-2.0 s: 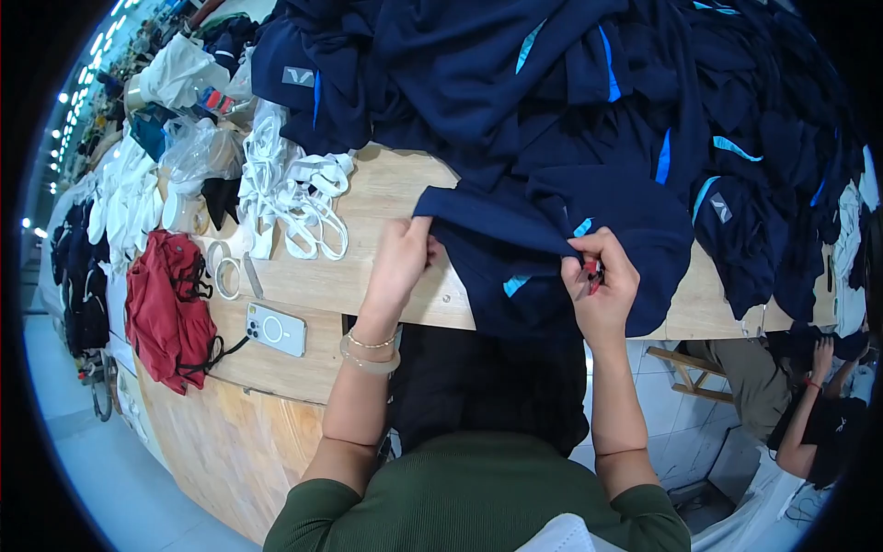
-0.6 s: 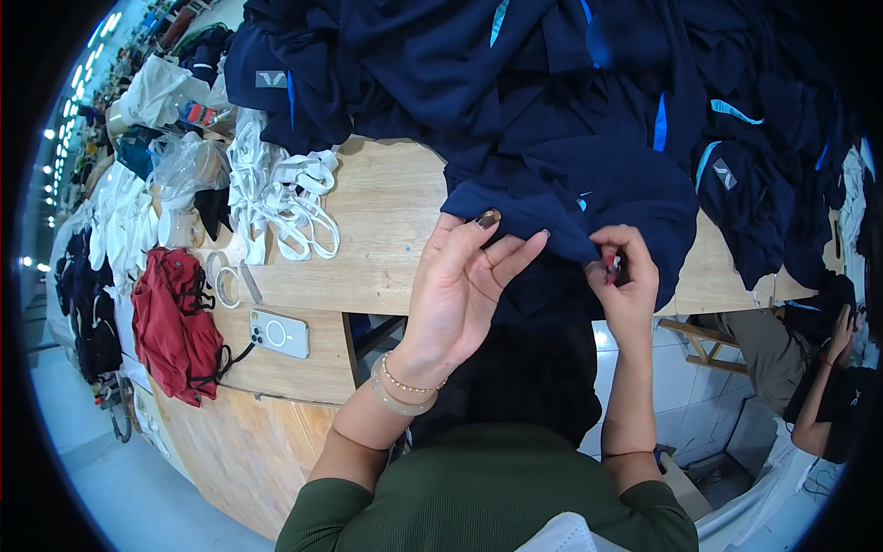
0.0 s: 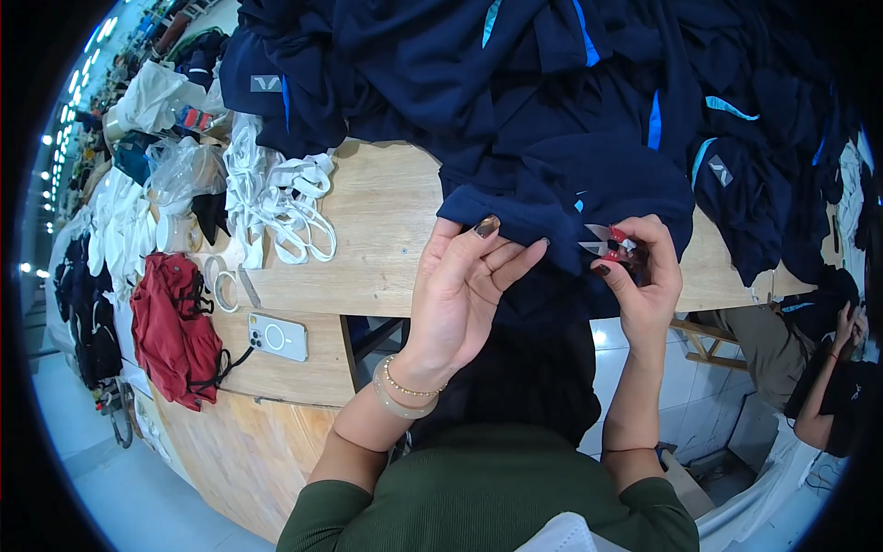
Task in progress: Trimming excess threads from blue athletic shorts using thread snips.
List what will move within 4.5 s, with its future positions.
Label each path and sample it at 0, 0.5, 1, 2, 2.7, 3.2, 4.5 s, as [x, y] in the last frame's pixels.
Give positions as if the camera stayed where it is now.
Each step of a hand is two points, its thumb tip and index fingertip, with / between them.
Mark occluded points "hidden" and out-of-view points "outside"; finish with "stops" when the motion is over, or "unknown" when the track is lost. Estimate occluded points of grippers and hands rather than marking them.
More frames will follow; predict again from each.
red thread snips: [611, 248] [606, 244] [583, 278] [555, 255] [557, 257] [556, 256] [561, 261]
left hand: [480, 226]/[491, 205] [491, 223]/[504, 216] [504, 223]/[510, 210] [500, 230]/[504, 218] stops
right hand: [591, 261]/[616, 234] [584, 260]/[616, 230] [594, 282]/[581, 269] [555, 267]/[555, 261] [554, 272]/[557, 266] [553, 269]/[556, 263] [563, 275]/[563, 268]

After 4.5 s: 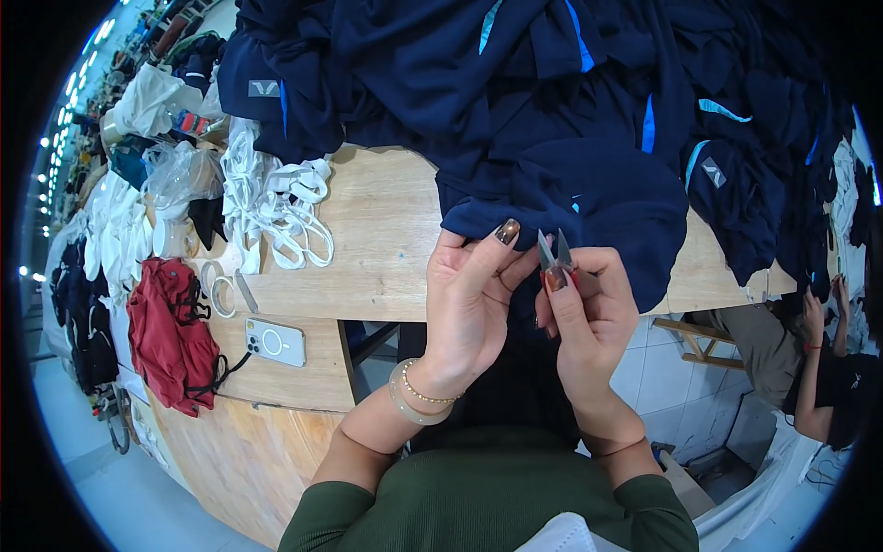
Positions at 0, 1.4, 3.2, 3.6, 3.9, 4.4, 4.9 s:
red thread snips: [557, 264] [557, 260] [582, 270] [648, 201] [597, 267] [561, 265] [559, 264]
right hand: [559, 276]/[559, 270] [553, 274]/[556, 266] [545, 246]/[548, 218] [617, 195]/[610, 192] [593, 268]/[582, 275] [555, 276]/[548, 281] [554, 274]/[547, 279]

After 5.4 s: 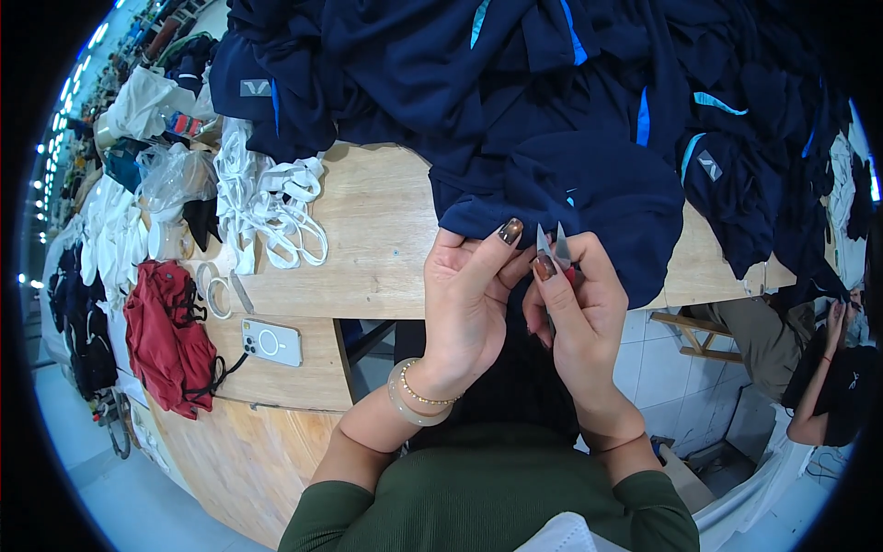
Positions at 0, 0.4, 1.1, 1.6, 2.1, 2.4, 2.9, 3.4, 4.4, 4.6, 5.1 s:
red thread snips: [556, 259] [555, 260] [554, 258] [577, 256] [554, 259] [554, 259] [553, 258] [553, 260] [561, 251] [561, 249] [591, 247]
right hand: [547, 264]/[545, 276] [543, 265]/[544, 278] [544, 265]/[545, 277] [564, 259]/[559, 269] [546, 265]/[546, 280] [545, 263]/[545, 279] [543, 264]/[543, 277] [544, 264]/[545, 279] [552, 255]/[549, 268] [557, 251]/[554, 263] [591, 249]/[580, 258]

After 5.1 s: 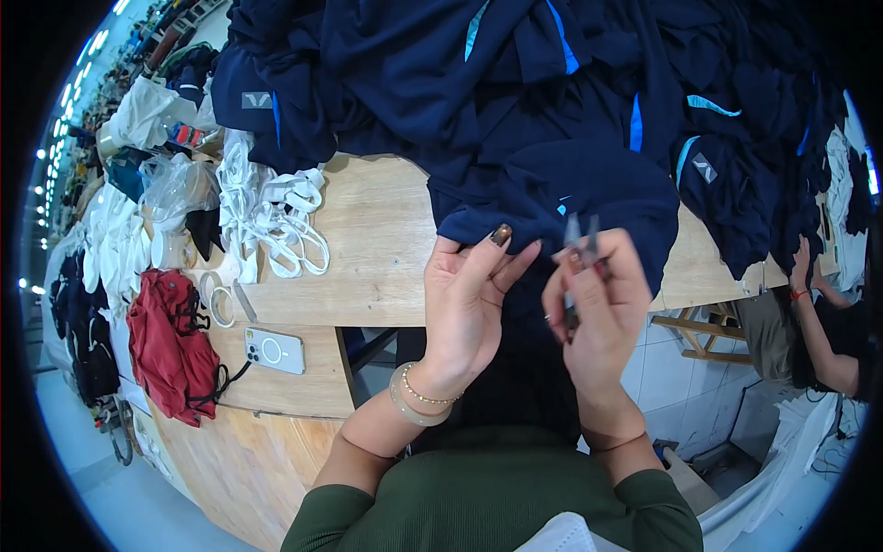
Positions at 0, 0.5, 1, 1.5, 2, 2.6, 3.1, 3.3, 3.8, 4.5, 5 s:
red thread snips: [585, 253] [551, 265] [549, 263] [551, 264] [601, 239] [629, 228] [628, 222] [623, 222] [629, 236] [647, 237] [631, 221]
bundle of white fabric strips: [270, 211] [270, 211] [270, 211] [270, 211] [270, 211] [270, 211] [237, 197] [223, 202] outside [255, 199] [256, 222]
left hand: [501, 237]/[492, 224] [495, 235]/[487, 222] [488, 237]/[489, 224] [494, 237]/[488, 227] [491, 234]/[493, 219] [291, 199]/[246, 169] [197, 195]/[195, 175] [183, 154]/[186, 137] unknown
right hand: [585, 255]/[575, 264] [549, 269]/[546, 282] [542, 270]/[536, 278] [542, 269]/[543, 281] [589, 246]/[585, 246] [624, 219]/[616, 226] [623, 218]/[616, 225] [622, 220]/[613, 226] [627, 230]/[619, 237] [640, 232]/[632, 240] [627, 217]/[620, 225]

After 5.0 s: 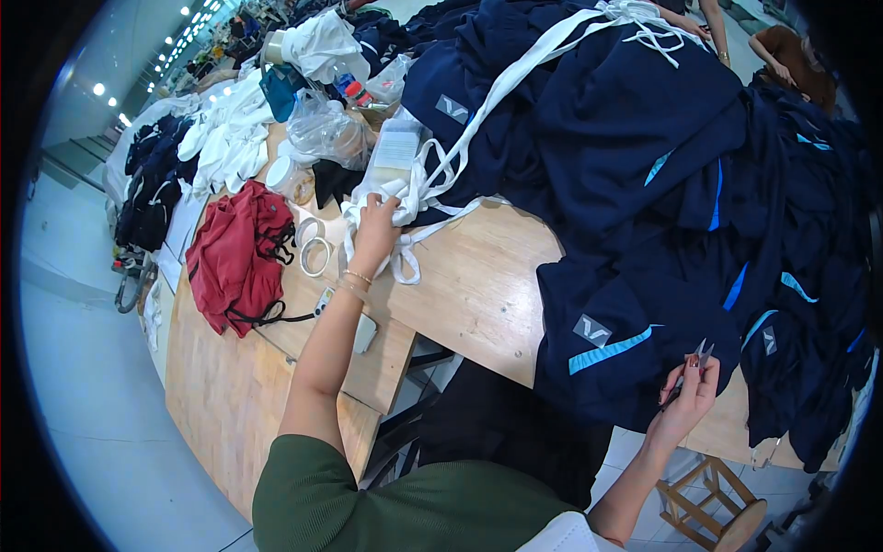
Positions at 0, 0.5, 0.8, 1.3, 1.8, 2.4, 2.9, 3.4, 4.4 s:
red thread snips: [698, 362] [701, 363] [700, 361] [713, 377] [703, 351] [681, 369] [694, 366] [660, 395] [721, 290]
bundle of white fabric strips: [393, 207] [376, 89] outside [640, 26] [624, 14] [609, 10] hidden hidden hidden
left hand: [396, 230]/[399, 197] [365, 44]/[362, 38] outside [633, 5]/[619, 3] [529, 176]/[522, 180] outside [488, 264]/[492, 271] [546, 387]/[557, 382] [616, 325]/[629, 324]
right hand: [697, 358]/[689, 361] [699, 360]/[692, 366] [699, 358]/[690, 362] [709, 375]/[702, 381] [699, 350]/[691, 355] [680, 364]/[672, 371] [688, 366]/[680, 369] [644, 390]/[655, 385] [694, 287]/[703, 285]

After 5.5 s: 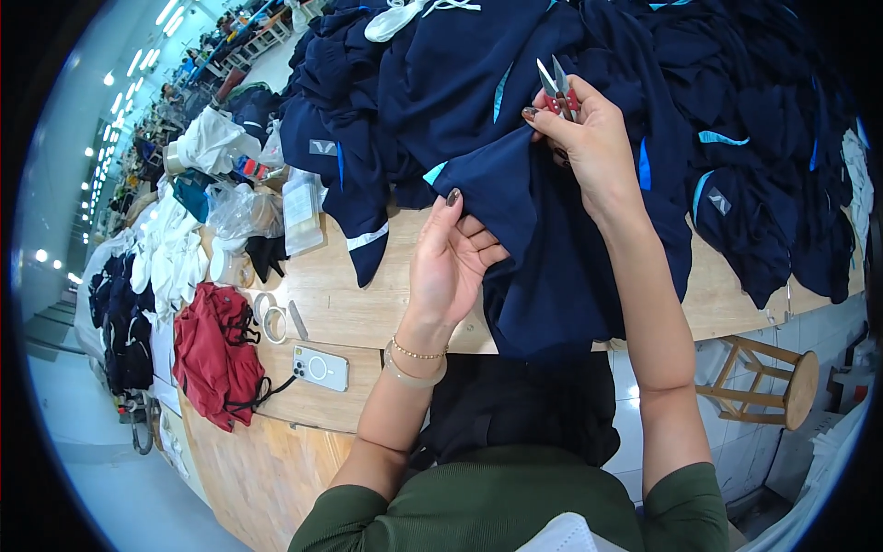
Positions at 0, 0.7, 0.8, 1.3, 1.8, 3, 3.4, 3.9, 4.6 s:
navy athletic shorts with light blue stripe: [555, 241] [557, 245] [556, 245] [569, 264] [566, 267] [580, 276] [572, 270] stops
red thread snips: [559, 97] [567, 100] [567, 103] [664, 193] [678, 193] [679, 262] [603, 281] [584, 279] [628, 248]
left hand: [451, 196]/[480, 182] [504, 227]/[506, 202] [486, 217]/[496, 190] [433, 208]/[448, 193] [452, 241]/[462, 245] [482, 250]/[501, 249] [494, 255]/[518, 251] [506, 266]/[517, 247] [532, 275]/[535, 255]
right hand: [528, 110]/[536, 106] [539, 114]/[546, 109] [541, 127]/[546, 119] [643, 197]/[646, 192] [653, 188]/[663, 180] [666, 266]/[670, 244] [606, 291]/[601, 256] [578, 295]/[585, 272] [584, 232]/[587, 234]

